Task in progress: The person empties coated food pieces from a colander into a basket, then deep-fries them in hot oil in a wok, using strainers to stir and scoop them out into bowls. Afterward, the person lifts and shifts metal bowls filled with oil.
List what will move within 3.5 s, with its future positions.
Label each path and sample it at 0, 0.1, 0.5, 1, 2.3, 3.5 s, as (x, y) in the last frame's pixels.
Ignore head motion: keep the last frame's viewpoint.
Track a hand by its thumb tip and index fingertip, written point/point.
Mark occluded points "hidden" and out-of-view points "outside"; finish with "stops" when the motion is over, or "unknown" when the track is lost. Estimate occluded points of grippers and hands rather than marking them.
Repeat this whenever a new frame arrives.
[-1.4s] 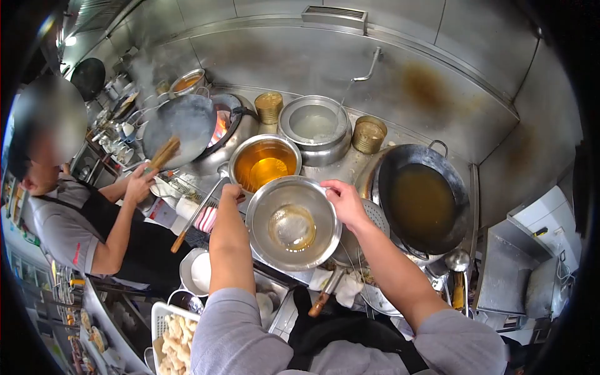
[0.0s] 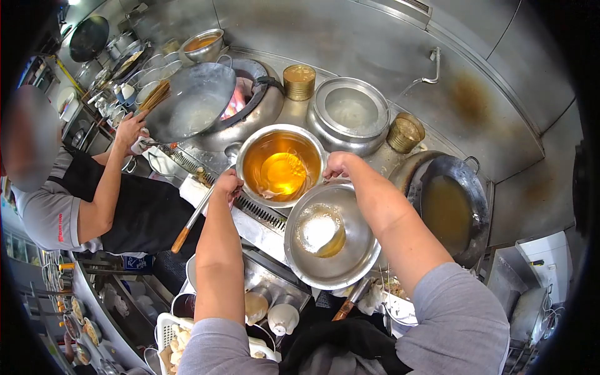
steel bowl of golden oil: (282, 166) (282, 164) (279, 158) (273, 148) (351, 237) (509, 326)
left hand: (243, 182)/(243, 176) (244, 182)/(243, 175) (246, 178)/(242, 169) (237, 166)/(234, 157) (266, 264)/(267, 249) (501, 312)/(505, 307)
right hand: (322, 174)/(326, 176) (323, 174)/(327, 176) (319, 165)/(321, 164) (314, 155)/(317, 152) (413, 261)/(421, 264) (505, 347)/(506, 348)

